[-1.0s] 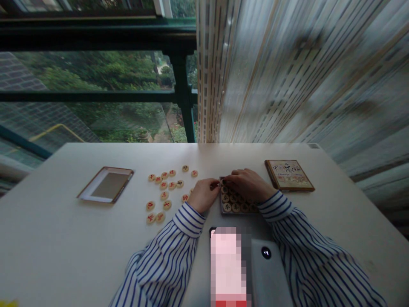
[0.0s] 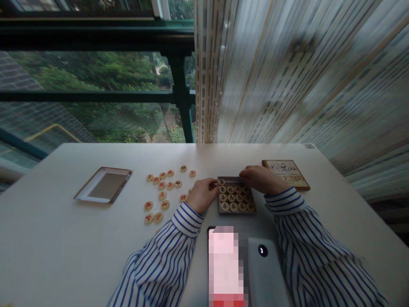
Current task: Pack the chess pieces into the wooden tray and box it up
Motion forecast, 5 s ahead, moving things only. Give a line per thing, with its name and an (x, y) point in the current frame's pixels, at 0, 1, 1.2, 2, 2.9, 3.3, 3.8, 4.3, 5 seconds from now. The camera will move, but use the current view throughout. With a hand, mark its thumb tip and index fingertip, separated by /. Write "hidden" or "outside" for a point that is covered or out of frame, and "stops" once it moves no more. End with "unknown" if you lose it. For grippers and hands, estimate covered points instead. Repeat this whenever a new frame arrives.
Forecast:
round wooden chess piece with black character: (190, 192) (190, 192) (190, 192) (190, 192) hidden hidden hidden (196, 181) (207, 179)
left hand: (218, 187)/(221, 183) (217, 186)/(217, 178) (215, 181)/(214, 175) (176, 160)/(175, 154) (192, 191)/(191, 185) (193, 192)/(190, 191) (193, 190)/(189, 191) (199, 183)/(197, 179) (211, 185)/(210, 174)
right hand: (245, 177)/(241, 180) (244, 175)/(240, 174) (243, 172)/(242, 174) (228, 172)/(223, 170) (222, 184)/(218, 182) (219, 187)/(217, 186) (219, 187)/(218, 187) (221, 185)/(218, 183) (226, 184)/(221, 181)

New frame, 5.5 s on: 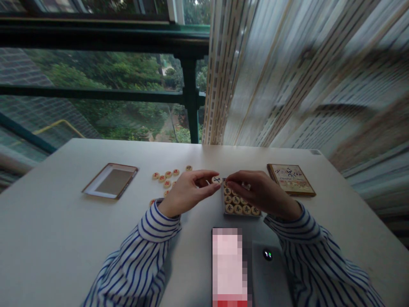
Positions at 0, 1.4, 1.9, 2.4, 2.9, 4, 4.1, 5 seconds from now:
round wooden chess piece with black character: (217, 180) (223, 180) (223, 178) (226, 180) (229, 182) (236, 180) stops
left hand: (220, 185)/(220, 176) (220, 183)/(218, 175) (222, 180)/(222, 176) (225, 180)/(224, 179) (226, 182)/(226, 181) (225, 191)/(227, 185) (225, 193)/(227, 187) (225, 199)/(228, 189)
right hand: (230, 185)/(226, 185) (228, 187)/(220, 173) (226, 187)/(222, 175) (229, 188)/(225, 179) (230, 189)/(226, 180) (238, 183)/(236, 180) stops

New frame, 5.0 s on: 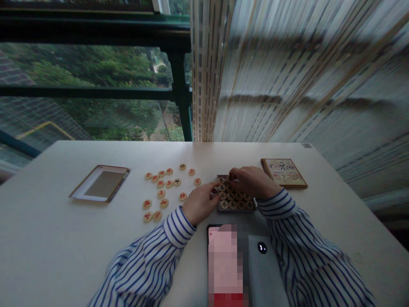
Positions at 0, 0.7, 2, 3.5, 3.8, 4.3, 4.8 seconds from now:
right hand: (230, 181)/(232, 178) (231, 182)/(234, 179) (231, 182)/(235, 180) (233, 181)/(232, 182) (232, 181)/(233, 182) (235, 179)/(233, 180) (236, 174)/(238, 176)

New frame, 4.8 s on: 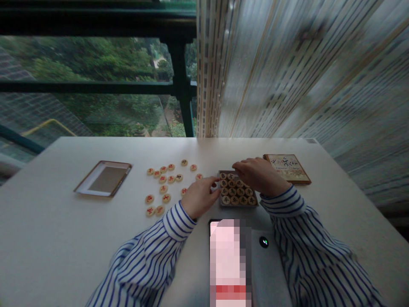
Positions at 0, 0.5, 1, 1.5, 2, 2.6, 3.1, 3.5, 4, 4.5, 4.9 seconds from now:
round wooden chess piece with black character: (179, 177) (179, 177) (179, 177) hidden hidden hidden (187, 169) (191, 171) (203, 175) (222, 174) (223, 176)
left hand: (220, 189)/(222, 181) (207, 176)/(208, 173) (181, 161)/(182, 161) (179, 176)/(180, 168) (180, 178)/(183, 177) (181, 177)/(185, 173) (189, 174)/(189, 168) (194, 174)/(194, 168) (204, 180)/(205, 172) (223, 179)/(224, 172) (223, 182)/(225, 175)
right hand: (238, 170)/(240, 172) (233, 170)/(230, 170) (227, 172)/(222, 169) (214, 175)/(211, 171) (202, 177)/(200, 173) (207, 176)/(204, 172) (217, 173)/(214, 169) (225, 173)/(221, 169) (229, 176)/(226, 176) (231, 174)/(228, 175) (227, 176)/(225, 176)

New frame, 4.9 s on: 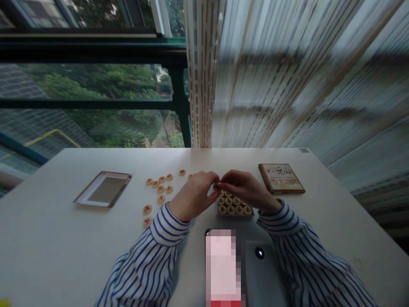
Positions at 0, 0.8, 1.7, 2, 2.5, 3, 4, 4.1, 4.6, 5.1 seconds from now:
round wooden chess piece with black character: (217, 186) (218, 181) (218, 182) (219, 182) (221, 181) (224, 182) (237, 182) stops
left hand: (218, 191)/(220, 184) (218, 185)/(214, 179) (217, 181)/(220, 180) (220, 183)/(221, 181) (219, 182)/(220, 181) (221, 183)/(224, 183) (218, 185)/(218, 184) (218, 185)/(217, 184) (219, 187)/(217, 186) (218, 189)/(217, 187)
right hand: (221, 186)/(220, 185) (223, 183)/(222, 179) (221, 186)/(218, 181) (221, 184)/(220, 183) (223, 189)/(219, 182) (224, 189)/(222, 183) (237, 185)/(237, 183) stops

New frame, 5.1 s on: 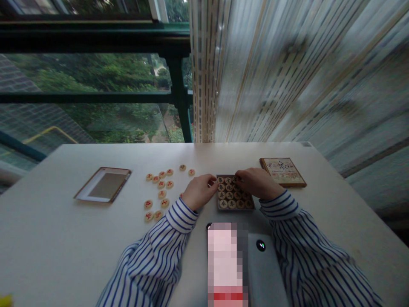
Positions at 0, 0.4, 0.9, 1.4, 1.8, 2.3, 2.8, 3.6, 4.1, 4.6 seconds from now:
left hand: (219, 183)/(218, 182) (219, 184)/(218, 182) (219, 183)/(218, 183) (219, 184)/(218, 184) (219, 184)/(218, 183) (219, 183)/(218, 183) (218, 182)/(216, 181) (204, 171)/(204, 170) (178, 164)/(179, 160) (173, 168)/(175, 161)
right hand: (237, 181)/(239, 179) (237, 181)/(239, 179) (240, 181)/(239, 180) (239, 180)/(238, 181) (239, 180)/(236, 180) (239, 179)/(236, 179) (240, 172)/(241, 175) (240, 170)/(238, 171) (228, 170)/(225, 169) (196, 168)/(196, 164)

